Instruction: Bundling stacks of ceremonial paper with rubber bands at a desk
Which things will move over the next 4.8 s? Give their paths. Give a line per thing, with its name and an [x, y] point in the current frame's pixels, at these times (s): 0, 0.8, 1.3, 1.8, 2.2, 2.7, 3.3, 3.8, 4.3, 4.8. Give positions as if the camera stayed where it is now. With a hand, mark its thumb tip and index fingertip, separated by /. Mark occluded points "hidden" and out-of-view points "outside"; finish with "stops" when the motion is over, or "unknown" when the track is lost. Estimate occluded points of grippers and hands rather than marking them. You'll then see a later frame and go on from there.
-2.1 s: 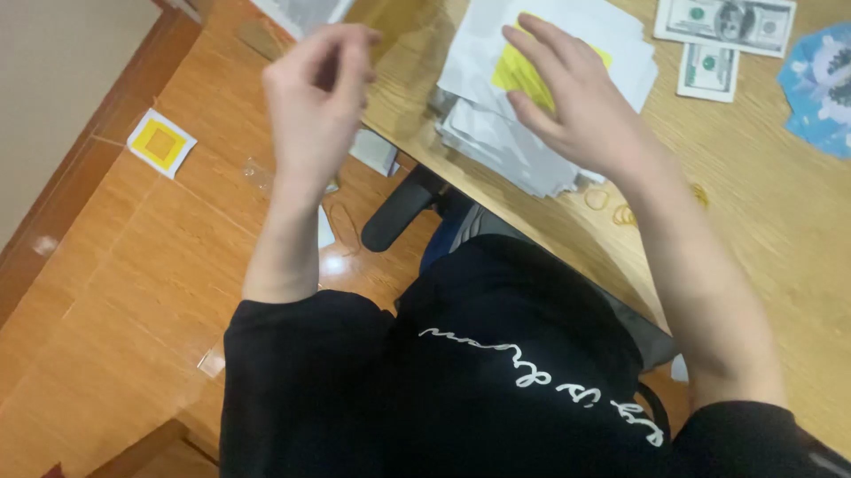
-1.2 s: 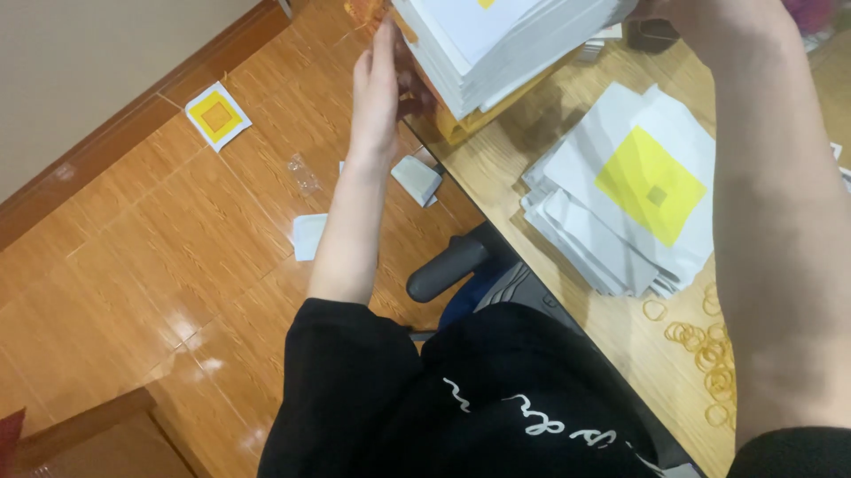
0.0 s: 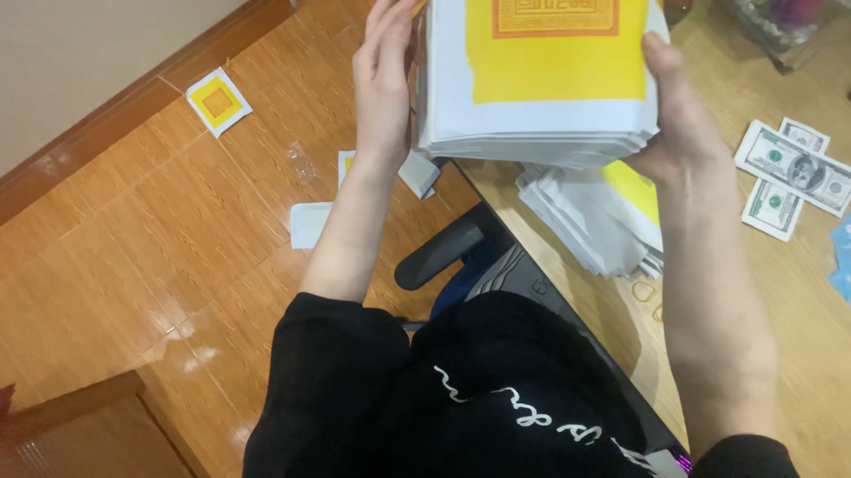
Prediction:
thick stack of white paper with gold square: [539, 73] hidden hidden hidden [572, 64] stops
tied bundle of orange patterned paper: hidden [469, 39] [170, 48] [295, 77] [678, 315] outside outside stops
orange patterned paper sheets: hidden hidden hidden hidden hidden hidden hidden [826, 407] [739, 432] [726, 449]
left hand: [401, 20]/outside outside/[373, 15] [112, 101]/[113, 116] [266, 127]/[259, 115] [549, 219]/[560, 194] [749, 367]/[770, 335] [757, 389]/[765, 328] [801, 369]/[767, 330] [694, 404]/[685, 381] [685, 426]/[749, 376]

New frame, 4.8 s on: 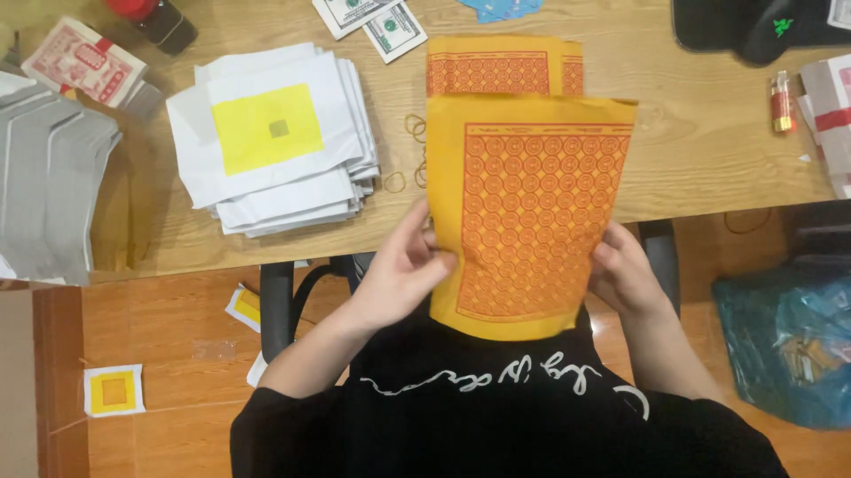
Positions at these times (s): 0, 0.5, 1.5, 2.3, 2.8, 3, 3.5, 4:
orange patterned paper sheets: [529, 219] [576, 154] [518, 163] [509, 163] [521, 149] [562, 170] [687, 127] hidden
orange patterned paper sheets: hidden hidden hidden hidden hidden [496, 140] [479, 108] [699, 126]
left hand: [460, 256]/[449, 177] [495, 185]/[494, 117] [515, 192]/[503, 108] [508, 192]/[502, 111] [509, 194]/[501, 111] [473, 168]/[472, 112] [438, 107]/[419, 42] [658, 170]/[725, 157]
right hand: [585, 247]/[569, 210] [566, 163]/[580, 149] [541, 183]/[540, 140] [546, 185]/[535, 146] [525, 170]/[533, 150] [563, 150]/[578, 149] [735, 128]/[737, 104] [772, 143]/[782, 105]

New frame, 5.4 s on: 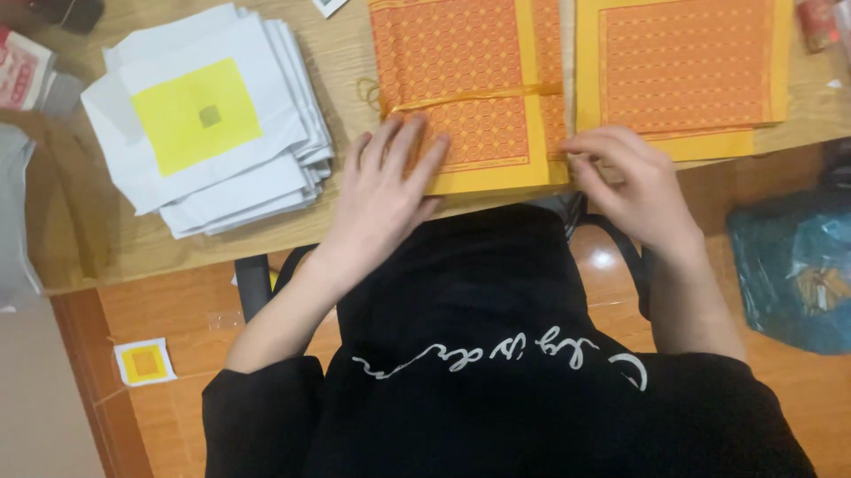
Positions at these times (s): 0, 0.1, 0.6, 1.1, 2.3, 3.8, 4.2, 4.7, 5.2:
orange patterned paper sheets: hidden hidden hidden hidden [532, 230] [509, 141] [501, 138] [498, 137] [494, 139]
left hand: [439, 201]/[448, 141] [419, 196]/[423, 149] [373, 152]/[391, 143] [376, 177]/[413, 148] [477, 327]/[467, 276] [476, 182]/[434, 83] [481, 179]/[431, 81] [468, 179]/[425, 83] [475, 183]/[427, 86]
right hand: [577, 154]/[566, 146] [551, 162]/[538, 149] [550, 146]/[528, 129] [547, 99]/[540, 94] [590, 239]/[578, 212] [489, 214]/[506, 95] [484, 209]/[503, 98] [476, 212]/[497, 100] [482, 208]/[495, 98]

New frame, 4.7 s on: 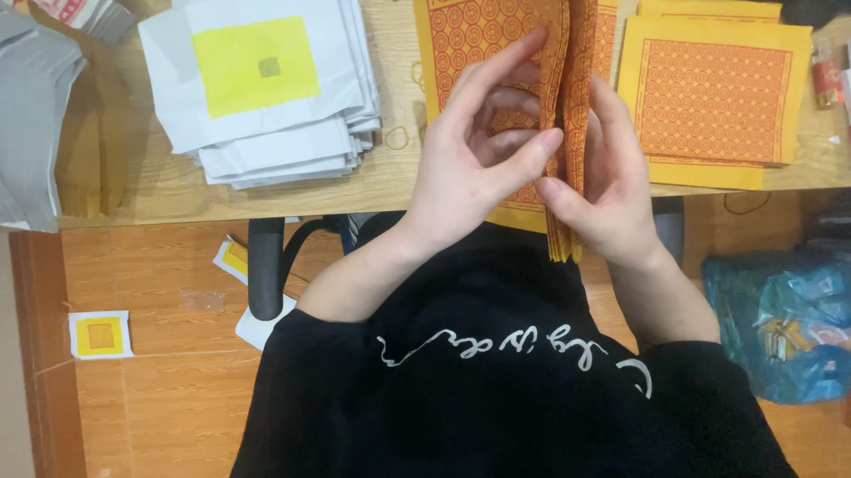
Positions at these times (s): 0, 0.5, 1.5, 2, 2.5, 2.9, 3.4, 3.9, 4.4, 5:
orange patterned paper sheets: [576, 113] [571, 114] [710, 114] [712, 103] [799, 156] hidden hidden hidden hidden hidden
orange patterned paper sheets: hidden hidden [400, 59] [444, 65] [802, 68] [783, 82] [746, 85] stops
orange patterned paper sheets: hidden hidden hidden hidden hidden hidden hidden [543, 115] [533, 126] [570, 159]
left hand: [556, 138]/[536, 43] [562, 144]/[536, 46] [378, 63]/[383, 18] [415, 66]/[424, 5] [659, 183]/[689, 157] [531, 187]/[548, 144] [492, 188]/[503, 131] [459, 135]/[449, 92] [452, 124]/[475, 119] [484, 183]/[472, 109]
right hand: [543, 180]/[585, 76] [552, 175]/[580, 76] [777, 112]/[802, 72] [783, 91]/[805, 62] [706, 119]/[724, 101] [788, 113]/[805, 98] [787, 169]/[777, 148] [524, 201]/[540, 143] [553, 184]/[549, 171] [623, 195]/[615, 158]

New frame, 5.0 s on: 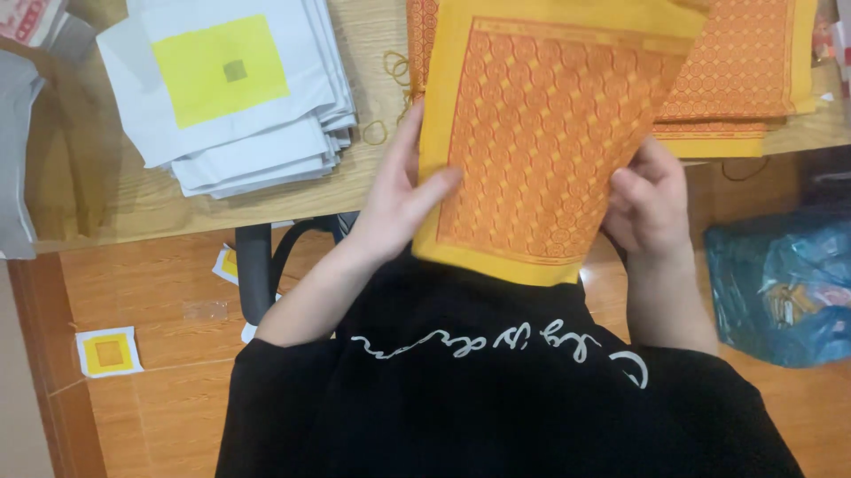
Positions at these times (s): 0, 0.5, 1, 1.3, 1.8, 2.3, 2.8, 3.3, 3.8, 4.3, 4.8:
orange patterned paper sheets: [552, 139] [539, 110] [541, 122] [541, 122] [538, 123] [534, 124] [550, 113] [717, 66] [710, 133] stops
orange patterned paper sheets: hidden hidden hidden hidden hidden hidden [507, 80] [430, 46] [532, 34] [759, 63] [743, 69]
left hand: [463, 173]/[444, 96] [529, 164]/[519, 80] [496, 151]/[534, 102] [503, 154]/[534, 101] [516, 161]/[535, 100] [517, 160]/[533, 98] [487, 128]/[495, 66] [359, 55]/[371, 14] [457, 72]/[461, 13] [595, 123]/[625, 70] [521, 171]/[532, 132]
right hand: [609, 173]/[599, 135] [556, 134]/[548, 67] [559, 141]/[558, 75] [558, 139]/[559, 78] [562, 152]/[558, 77] [556, 154]/[556, 77] [525, 138]/[538, 106] [795, 43]/[786, 34] [841, 40]/[821, 27] [818, 60]/outside [790, 80]/[818, 59]

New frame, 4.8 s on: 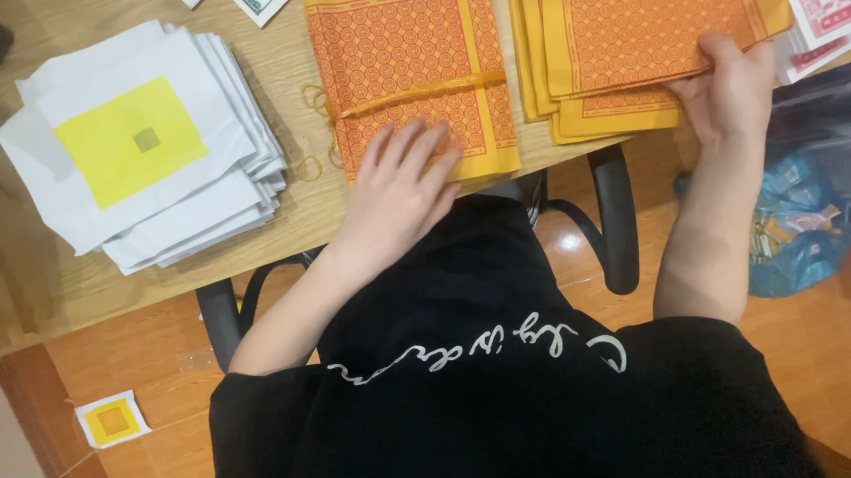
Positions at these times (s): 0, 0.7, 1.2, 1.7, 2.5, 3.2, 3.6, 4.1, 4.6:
orange patterned paper sheets: [652, 40] [618, 46] stops
orange patterned paper sheets: hidden hidden [429, 125] [500, 158] [446, 142] [453, 143] [446, 144] stops
left hand: [455, 184]/[456, 145] [415, 194]/[406, 134] [401, 157]/[397, 140] [416, 255]/[395, 215] [440, 177]/[373, 81] [440, 183]/[375, 85] [453, 187]/[382, 91] [447, 187]/[383, 95] [438, 182]/[391, 94]
right hand: [702, 39]/[724, 13] [537, 150]/[513, 132] [480, 139]/[464, 106] [555, 122]/[561, 98] [441, 225]/[453, 97] [460, 220]/[460, 100] [452, 223]/[450, 105] [454, 223]/[448, 107] [449, 218]/[443, 104]

